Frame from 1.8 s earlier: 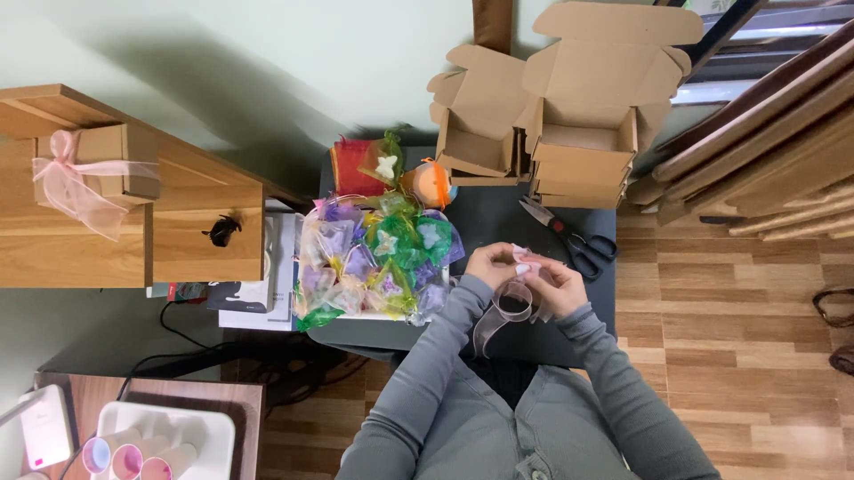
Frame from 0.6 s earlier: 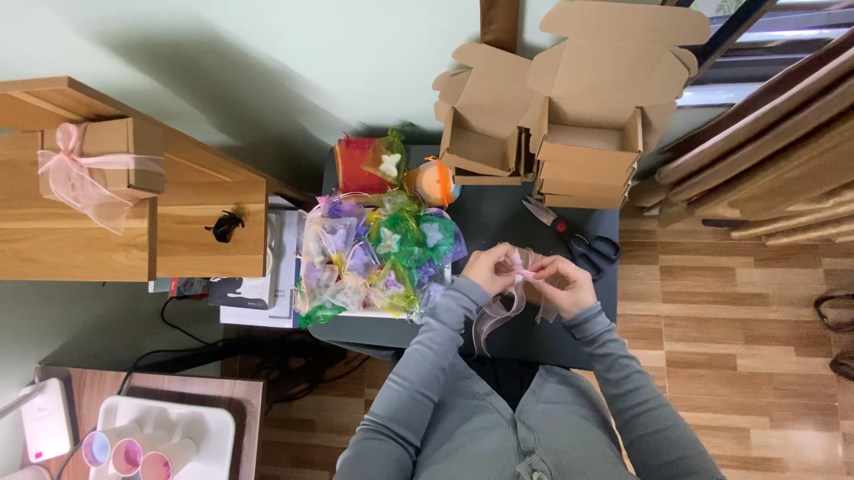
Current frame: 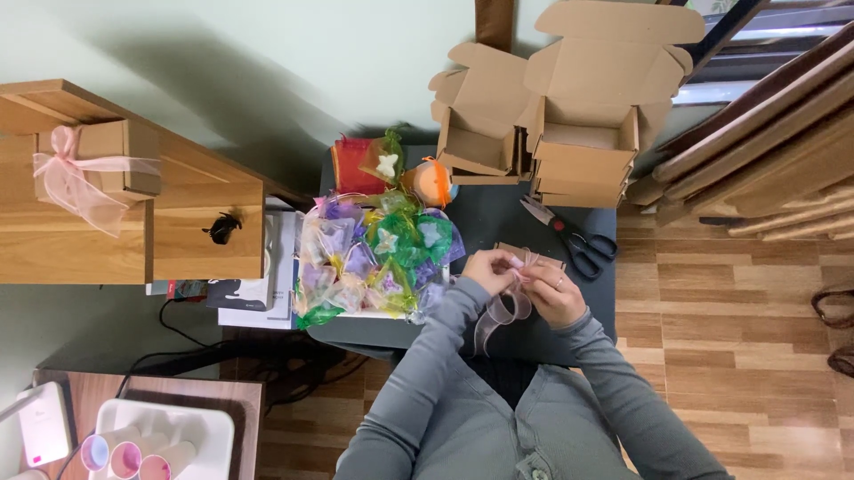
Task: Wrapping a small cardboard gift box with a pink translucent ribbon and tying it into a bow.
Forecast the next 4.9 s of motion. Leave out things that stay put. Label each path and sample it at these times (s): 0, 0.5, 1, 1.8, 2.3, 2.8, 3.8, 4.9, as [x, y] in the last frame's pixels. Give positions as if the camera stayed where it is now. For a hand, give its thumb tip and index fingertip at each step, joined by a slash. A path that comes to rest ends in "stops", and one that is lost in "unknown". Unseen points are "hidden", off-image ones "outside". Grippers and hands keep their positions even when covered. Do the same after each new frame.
left hand: [515, 274]/[519, 267] [498, 265]/[490, 249] [482, 260]/[483, 251] [476, 265]/[478, 251] [504, 272]/[499, 238] [505, 269]/[498, 261] [494, 266]/[491, 263] [477, 262]/[476, 259]
right hand: [527, 289]/[527, 280] [537, 290]/[537, 283] [554, 291]/[560, 285] [567, 292]/[575, 285] [559, 265]/[560, 257] [543, 271]/[548, 264] [523, 285]/[530, 281] [556, 283]/[558, 282]

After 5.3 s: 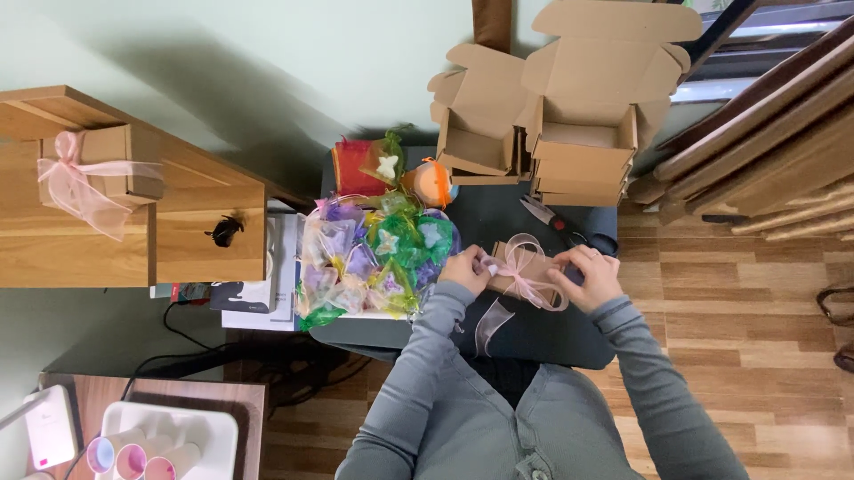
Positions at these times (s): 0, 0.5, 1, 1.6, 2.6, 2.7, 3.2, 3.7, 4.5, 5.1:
left hand: [493, 269]/[483, 261] [492, 264]/[482, 264] [499, 266]/[487, 265] [486, 263]/[480, 263] [489, 264]/[483, 269] [490, 263]/[484, 266] [492, 262]/[482, 266] [497, 280]/[484, 289] [511, 274]/[505, 250] [493, 270]/[491, 259]
right hand: [548, 276]/[557, 269] [534, 292]/[536, 284] [552, 299]/[558, 287] [567, 274]/[569, 270] [516, 279]/[519, 275] [517, 279]/[520, 275] [520, 278]/[522, 275] [541, 286]/[542, 255] [543, 289]/[544, 279] [539, 264]/[539, 257]

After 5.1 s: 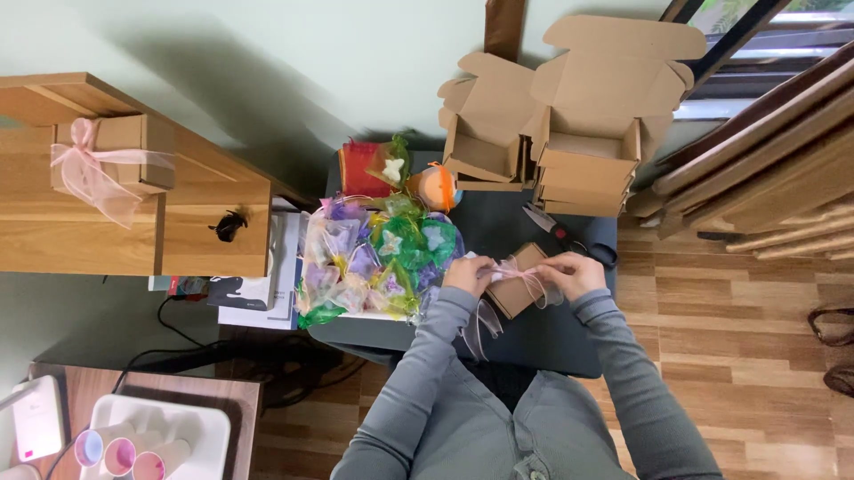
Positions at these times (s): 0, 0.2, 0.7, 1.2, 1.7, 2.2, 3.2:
small closed cardboard gift box: [520, 280] [520, 280] [520, 280] [520, 280] [526, 277] [525, 276] [526, 260]
pink translucent ribbon: [520, 273] [520, 273] [521, 274] [523, 273] [526, 273] [527, 273] [525, 254]
left hand: [495, 275]/[493, 264] [486, 277]/[487, 270] [490, 276]/[488, 271] [501, 282]/[497, 264] [527, 308]/[502, 247] [524, 312]/[498, 260] [519, 296]/[488, 228]
right hand: [541, 271]/[541, 264] [541, 270]/[546, 264] [541, 268]/[546, 263] [554, 268]/[559, 254] [551, 281]/[557, 259] [552, 290]/[570, 267] [564, 259]/[561, 239]

